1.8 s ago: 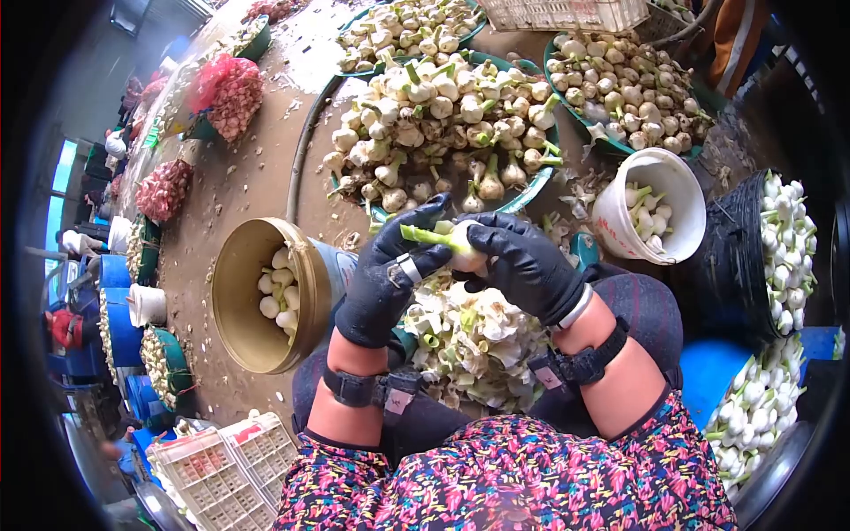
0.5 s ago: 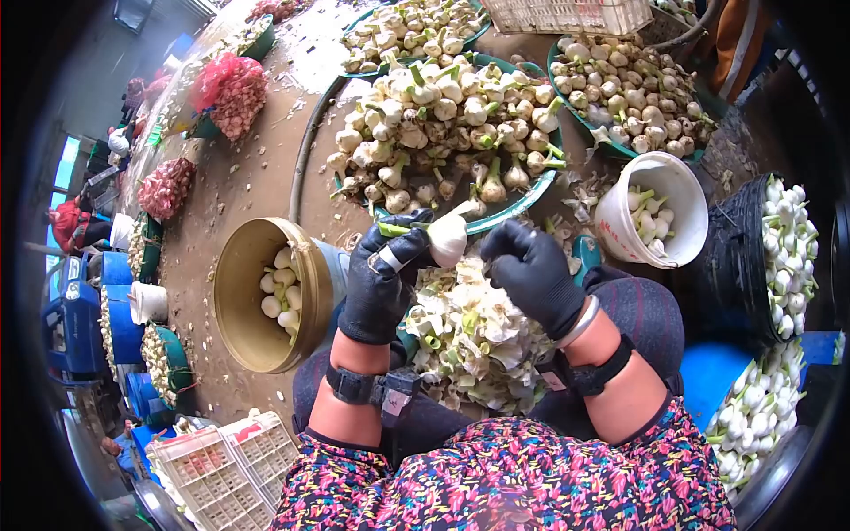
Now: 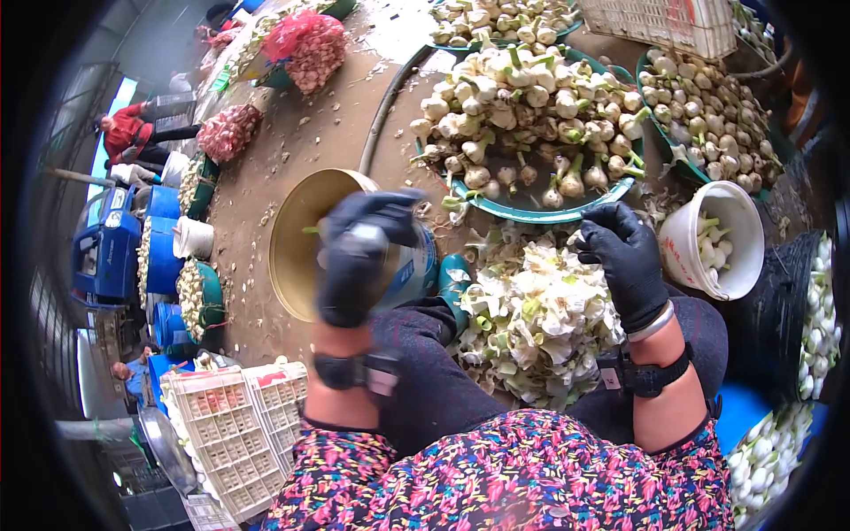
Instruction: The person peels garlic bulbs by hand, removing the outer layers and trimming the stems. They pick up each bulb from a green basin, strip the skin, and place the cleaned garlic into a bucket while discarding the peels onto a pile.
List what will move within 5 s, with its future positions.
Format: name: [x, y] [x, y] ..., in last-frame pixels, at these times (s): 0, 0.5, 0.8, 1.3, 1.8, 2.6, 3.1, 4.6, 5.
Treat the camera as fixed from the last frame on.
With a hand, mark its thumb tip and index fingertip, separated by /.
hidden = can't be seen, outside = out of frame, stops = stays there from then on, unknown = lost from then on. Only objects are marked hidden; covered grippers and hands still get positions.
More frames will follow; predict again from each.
garlic bulb with green stem: [327, 232] [328, 258] stops
garlic bulb with green stem: hidden hidden [517, 175] [573, 208] [568, 220] [562, 256] [534, 214] hidden hidden
garlic bulb with green stem: hidden hidden hidden hidden hidden hidden hidden [592, 185] [578, 220]
left hand: [400, 226]/[420, 209] [507, 201]/[511, 186] [515, 189]/[514, 188] [544, 213]/[547, 202] [537, 226]/[550, 208] [531, 232]/[546, 211] [516, 213]/[520, 226] [571, 198]/[569, 193] [563, 228]/[569, 214]
right hand: [586, 223]/[586, 217] [610, 217]/[606, 207] [600, 214]/[598, 207] [562, 234]/[570, 187] [562, 235]/[569, 203] [575, 230]/[551, 244] [558, 253]/[556, 234] [606, 225]/[615, 193] [570, 241]/[576, 198]

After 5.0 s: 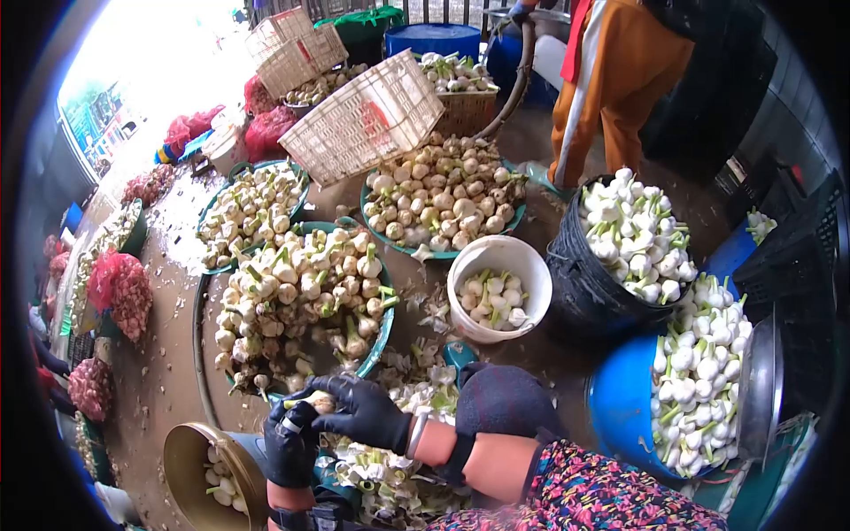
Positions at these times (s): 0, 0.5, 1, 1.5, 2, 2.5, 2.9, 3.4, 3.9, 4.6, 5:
garlic bulb with green stem: [320, 402] [319, 398] [324, 400] [327, 399] [331, 446] [322, 399] [317, 407] [306, 391] [299, 364] hidden hidden
left hand: [313, 414]/[316, 399] [302, 408]/[308, 392] [309, 414]/[310, 399] [313, 413]/[314, 398] [320, 422]/[309, 403] [297, 407]/[285, 376] [298, 409]/[299, 391] [286, 406]/[293, 388] [278, 373]/[284, 359] [332, 352]/[337, 338] [337, 360]/[333, 351]
right hand: [317, 422]/[311, 388] [312, 413]/[302, 387] [318, 399]/[314, 378] [318, 391]/[316, 388] [315, 415]/[316, 439] [329, 375]/[318, 388] [322, 392]/[320, 390] [327, 417]/[331, 394] [343, 392]/[344, 369] [345, 419]/[343, 408] [345, 405]/[344, 391]

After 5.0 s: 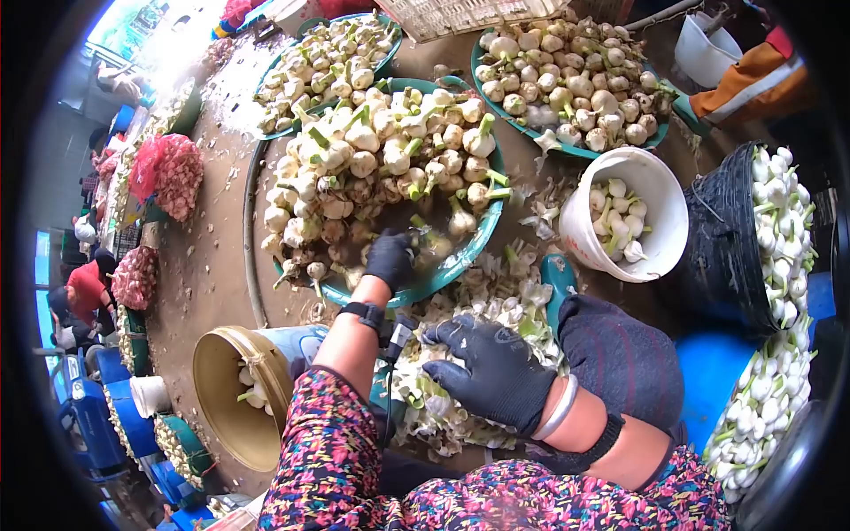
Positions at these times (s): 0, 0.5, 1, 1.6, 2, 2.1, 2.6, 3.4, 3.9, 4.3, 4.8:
garlic bulb with green stem: [414, 242] [415, 343] [400, 349] [410, 388] [406, 376] [366, 334] [405, 370] [377, 349] [411, 332] [599, 207] hidden
left hand: [417, 258]/[413, 244] [381, 351]/[394, 333] [370, 376]/[382, 354] [379, 366]/[373, 328] [373, 364]/[383, 346] [341, 344]/[351, 327] [370, 368]/[384, 347] [364, 352]/[364, 339] [392, 339]/[385, 312] [403, 227]/[422, 193] [415, 278]/[412, 265]
right hand: [434, 365]/[434, 338] [402, 370]/[406, 310] [397, 363]/[393, 311] [405, 366]/[400, 383] [408, 364]/[401, 343] [417, 387]/[399, 364] [411, 373]/[406, 348] [412, 386]/[419, 369] [433, 369]/[436, 350] [427, 404]/[439, 392] [429, 386]/[420, 350]

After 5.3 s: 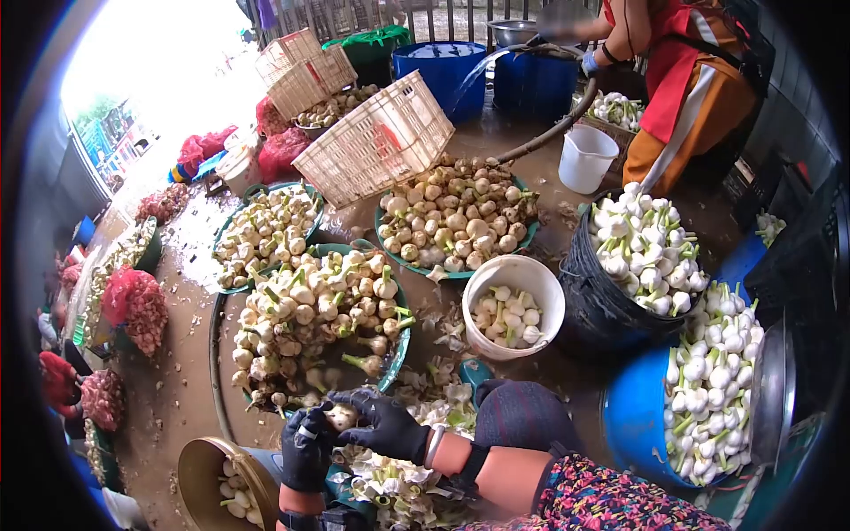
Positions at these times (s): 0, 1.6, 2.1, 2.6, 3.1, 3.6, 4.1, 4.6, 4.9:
garlic bulb with green stem: [341, 416] [347, 421] [339, 426] [328, 415] [322, 412] [339, 406] [329, 407] stops
left hand: [320, 418]/[332, 416] [309, 428]/[314, 403] [317, 427]/[329, 423] [313, 430]/[315, 413] [301, 419]/[313, 403] [345, 423]/[339, 415] [309, 425]/[311, 408] [312, 421]/[322, 401] [310, 424]/[325, 404]
right hand: [343, 436]/[331, 398] [348, 409]/[337, 414] [345, 412]/[339, 403] [374, 435]/[368, 417] [361, 451]/[352, 449] [356, 406]/[360, 411] [384, 384]/[382, 390] [362, 390]/[362, 384] [352, 410]/[347, 398]

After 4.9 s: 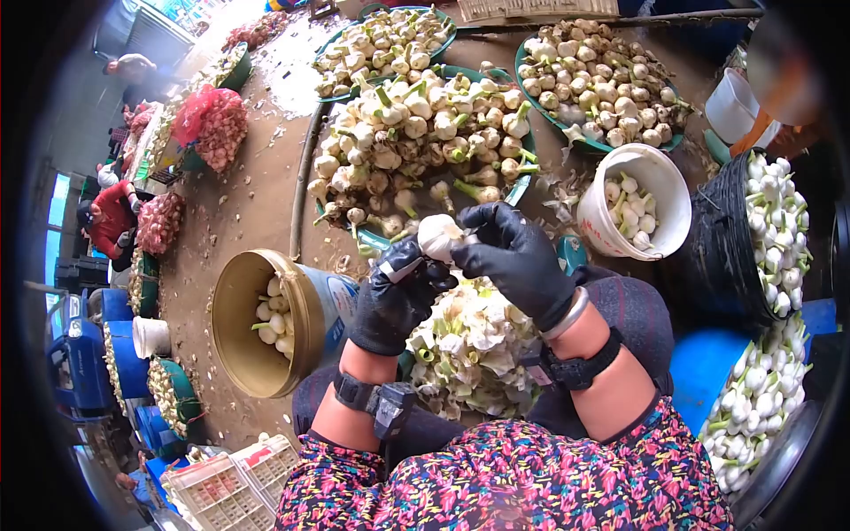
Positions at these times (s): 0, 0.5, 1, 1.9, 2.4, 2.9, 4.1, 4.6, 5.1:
garlic bulb with green stem: hidden hidden hidden hidden [453, 196] [444, 246] [447, 275] [433, 258] [436, 264]
left hand: [406, 248]/[431, 227] [281, 260]/[281, 251] [453, 202]/[459, 203] [448, 235]/[447, 216] [441, 193]/[447, 191] [413, 249]/[423, 237] [414, 267]/[426, 246] [403, 258]/[413, 239] [423, 263]/[428, 251]
right hand: [470, 243]/[467, 226] [505, 233]/[498, 228] [474, 248]/[463, 223] [456, 276]/[455, 254] [468, 240]/[479, 199] [440, 268]/[438, 220] [449, 251]/[437, 252] [452, 274]/[450, 244] [450, 276]/[454, 265]

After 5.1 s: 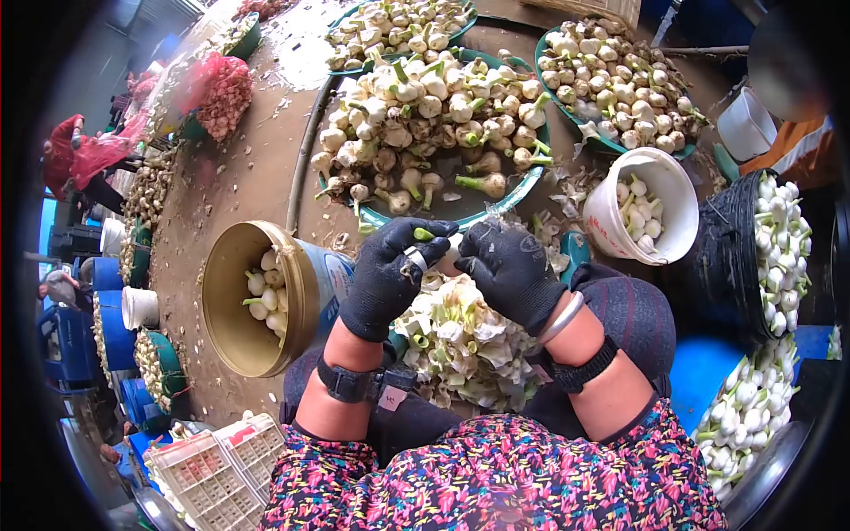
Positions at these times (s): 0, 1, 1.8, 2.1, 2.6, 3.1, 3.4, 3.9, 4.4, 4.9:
garlic bulb with long green stem: hidden hidden [460, 227] [462, 230] [460, 234] [455, 278] [462, 247] [427, 235] [268, 229] hidden
left hand: [438, 246]/[444, 233] [443, 212]/[432, 185] [421, 220]/[437, 210] [426, 239]/[435, 220] [432, 240]/[440, 218] [435, 249]/[445, 226] [415, 245]/[427, 222] [402, 235]/[411, 223] [266, 229]/[266, 219] [427, 208]/[421, 192]
right hand: [465, 262]/[470, 251] [471, 278]/[474, 268] [445, 257]/[458, 199] [450, 253]/[459, 212] [451, 253]/[458, 211] [463, 244]/[432, 256] [475, 228]/[449, 222] [462, 292]/[460, 279] [475, 269]/[483, 249] [476, 252]/[483, 233]

